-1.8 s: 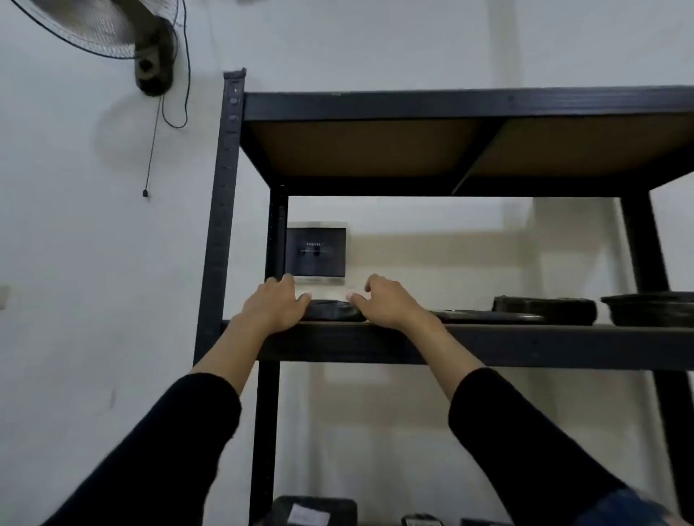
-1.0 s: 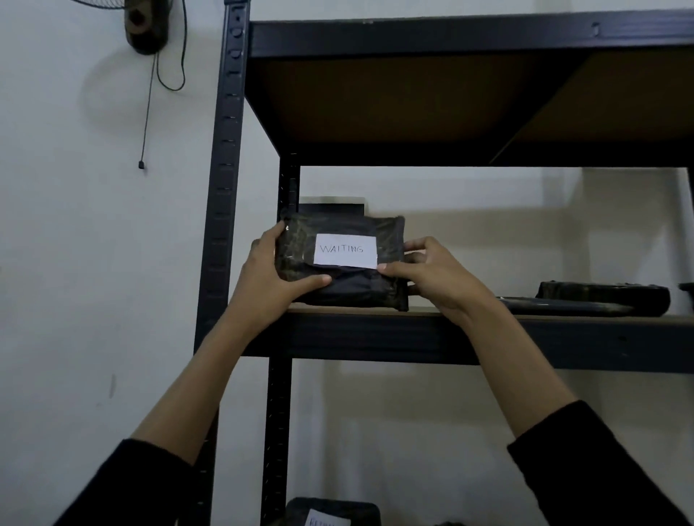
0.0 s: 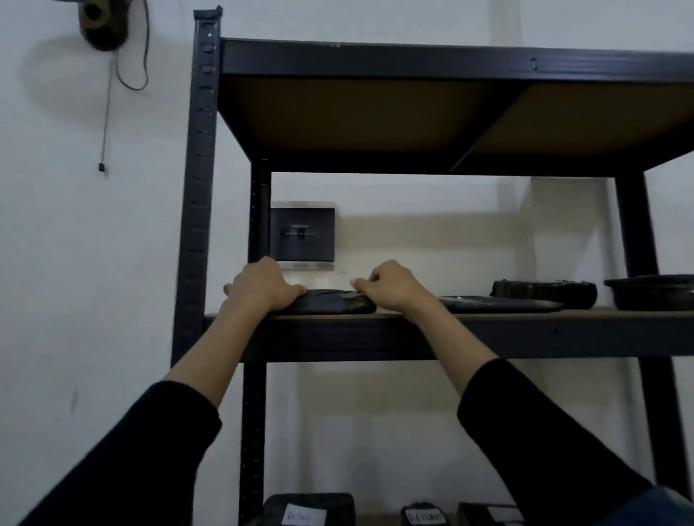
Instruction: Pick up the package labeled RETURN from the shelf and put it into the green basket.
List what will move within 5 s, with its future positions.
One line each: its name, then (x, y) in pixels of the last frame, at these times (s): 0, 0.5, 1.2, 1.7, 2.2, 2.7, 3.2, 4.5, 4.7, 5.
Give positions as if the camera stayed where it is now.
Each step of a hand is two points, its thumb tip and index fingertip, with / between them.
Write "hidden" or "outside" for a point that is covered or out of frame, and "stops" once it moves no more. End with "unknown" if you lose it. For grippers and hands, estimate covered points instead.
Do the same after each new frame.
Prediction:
black soft package labeled WAITING: (320, 303) (259, 304) stops
flat black square package labeled A: (499, 305) (496, 304) (503, 301) (542, 254) (670, 232) (494, 271) (494, 305) (508, 304) stops
taped dark oblong package labeled RETURN: (545, 293) (545, 293) (545, 293) (545, 293) (545, 293) (545, 293) (545, 293) (526, 296) (530, 274) (543, 231)
left hand: (305, 287)/(276, 292) (454, 278)/(421, 289) (474, 288)/(420, 289) (504, 276)/(471, 220) (567, 277)/(529, 188) (500, 308)/(453, 272) (486, 302)/(429, 297) (540, 284)/(506, 285) (542, 285)/(514, 270) (555, 254)/(522, 220)
right hand: (352, 278)/(373, 299) (498, 285)/(523, 297) (509, 291)/(516, 287) (541, 256)/(550, 228) (661, 254)/(681, 192) (487, 272)/(484, 270) (491, 286)/(504, 295) (562, 284)/(574, 290) (574, 273)/(577, 274) (590, 240)/(586, 230)

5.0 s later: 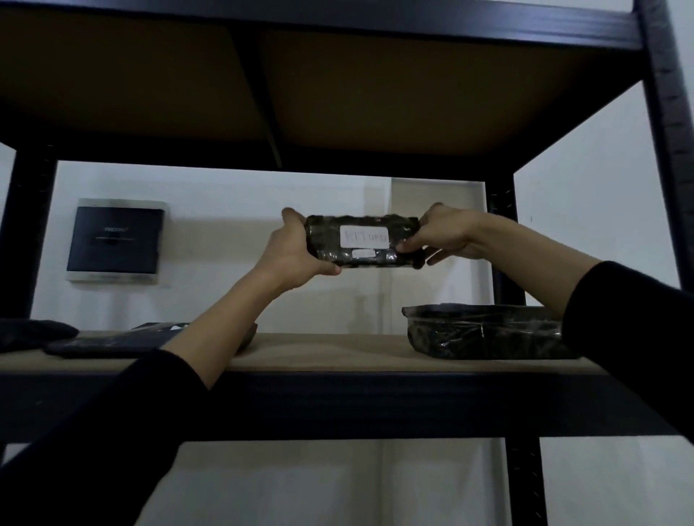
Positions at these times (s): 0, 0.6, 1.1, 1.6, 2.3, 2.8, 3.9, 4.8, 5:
taped dark oblong package labeled RETURN: (363, 241) (383, 239) outside hidden hidden outside outside outside outside
left hand: (340, 269)/(308, 224) (351, 279)/(316, 180) outside/(432, 447) unknown
right hand: (397, 253)/(408, 240) (440, 243)/(446, 202) outside unknown

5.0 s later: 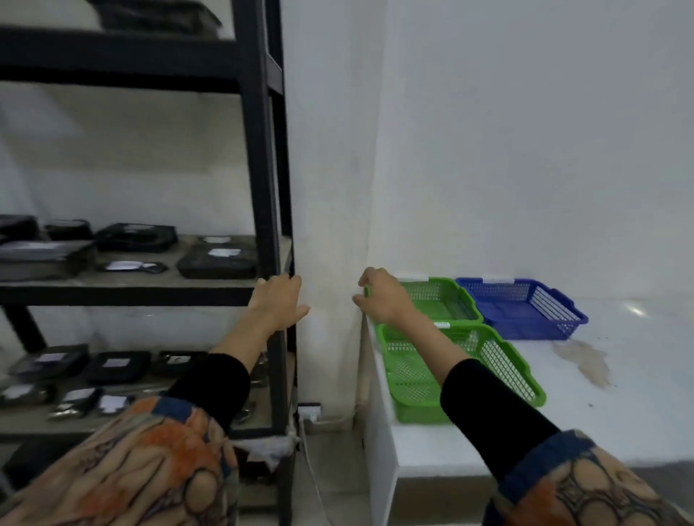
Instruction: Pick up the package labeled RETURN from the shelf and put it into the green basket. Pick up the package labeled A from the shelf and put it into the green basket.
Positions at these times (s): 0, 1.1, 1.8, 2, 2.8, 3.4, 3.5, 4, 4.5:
black rounded box labeled A: (155, 17) (158, 24) outside outside (303, 213) (431, 279) (433, 285) (419, 297) (416, 298)
left hand: (309, 302)/(297, 283) outside/(95, 1) outside (75, 12)/outside (246, 254)/(244, 205) (390, 293)/(378, 264) (395, 296)/(382, 270) (400, 303)/(378, 287) (399, 301)/(376, 290)
right hand: (354, 296)/(361, 284) outside outside outside (326, 205)/(336, 200) (455, 275)/(463, 278) (455, 279)/(463, 285) (437, 291)/(439, 298) (419, 304)/(440, 300)

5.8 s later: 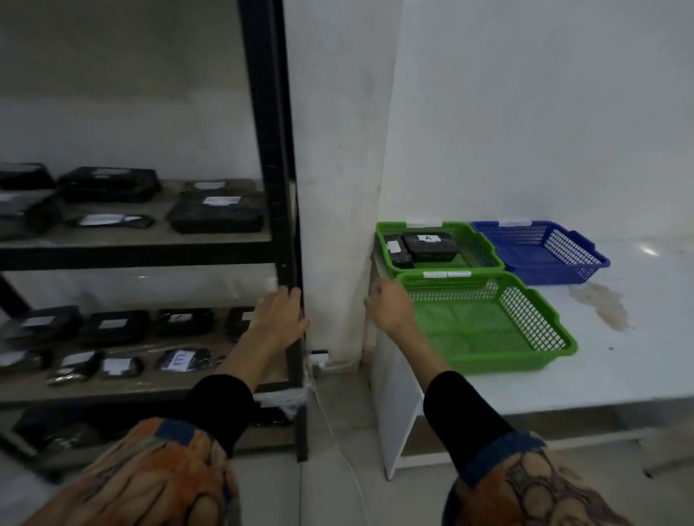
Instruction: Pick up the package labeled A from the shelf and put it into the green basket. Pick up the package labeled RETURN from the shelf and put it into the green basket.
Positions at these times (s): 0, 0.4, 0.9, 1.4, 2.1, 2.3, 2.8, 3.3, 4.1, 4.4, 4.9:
black rounded box labeled RETURN: (217, 213) (217, 213) (217, 213) (220, 210) (223, 201) (212, 200) (255, 241) (398, 285) (460, 250) (446, 260) (440, 266)
left hand: (310, 315)/(299, 296) (197, 334)/(180, 302) (114, 305)/(94, 272) (170, 221)/(162, 212) (182, 218)/(161, 187) (170, 225)/(143, 183) (187, 281)/(182, 243) (336, 319)/(338, 289) (428, 273)/(405, 255) (421, 272)/(398, 254) (419, 275)/(396, 259)
right hand: (369, 297)/(375, 293) (272, 319)/(280, 307) (192, 285)/(207, 266) (214, 201)/(239, 188) (231, 199)/(254, 196) (222, 203)/(241, 194) (250, 239)/(287, 235) (420, 296)/(437, 289) (482, 248)/(496, 247) (468, 252)/(485, 252) (450, 269)/(470, 263)

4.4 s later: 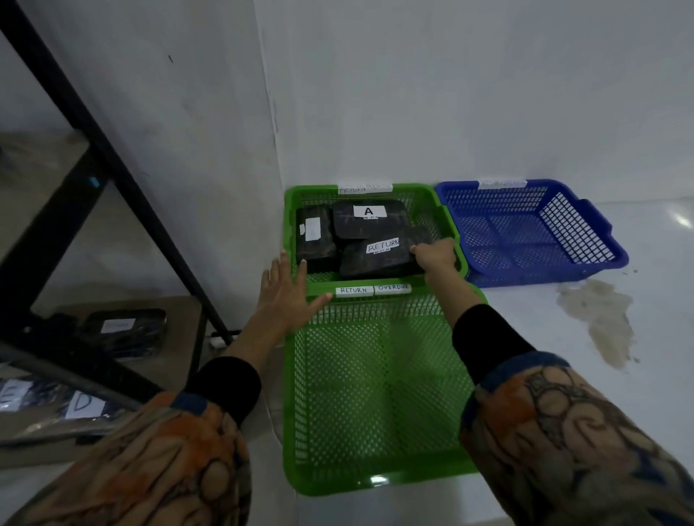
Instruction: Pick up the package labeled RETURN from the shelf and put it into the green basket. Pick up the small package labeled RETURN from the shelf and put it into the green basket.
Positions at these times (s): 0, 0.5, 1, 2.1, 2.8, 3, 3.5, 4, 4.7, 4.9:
left hand: (329, 292)/(301, 256) (330, 291)/(303, 259) (334, 291)/(303, 260) (155, 429)/(126, 386) outside outside outside outside outside outside
right hand: (415, 248)/(443, 244) (387, 271)/(423, 256) (383, 274)/(416, 250) (267, 385)/(286, 357) outside outside outside outside outside outside

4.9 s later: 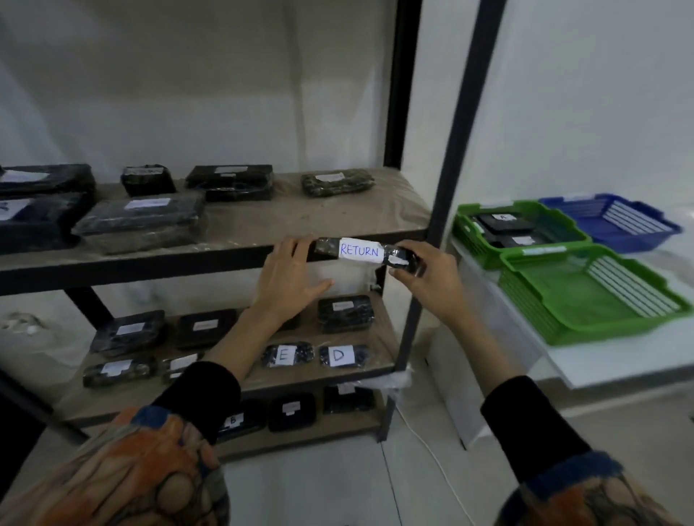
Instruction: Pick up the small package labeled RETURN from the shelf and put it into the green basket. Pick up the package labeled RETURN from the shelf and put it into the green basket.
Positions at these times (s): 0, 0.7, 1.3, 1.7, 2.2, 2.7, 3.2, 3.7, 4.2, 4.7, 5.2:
small slim package labeled RETURN: (364, 252) (602, 277) (638, 243) (584, 227) (547, 227) (535, 228) (534, 233) (540, 228) stops
left hand: (333, 277)/(312, 233) (536, 301)/(513, 261) (592, 271)/(563, 243) (555, 240)/(530, 224) (538, 235)/(515, 226) (533, 235)/(512, 227) (531, 239)/(511, 229) (530, 239)/(510, 230) (551, 262)/(525, 250) (537, 296)/(501, 276) (388, 274)/(352, 235)
right hand: (392, 270)/(395, 245) (629, 304)/(638, 294) (658, 258)/(670, 258) (602, 232)/(613, 231) (564, 230)/(565, 231) (562, 227)/(554, 230) (551, 235)/(545, 241) (567, 227)/(560, 229) (588, 247)/(582, 246) (568, 271)/(550, 258) (431, 247)/(421, 230)

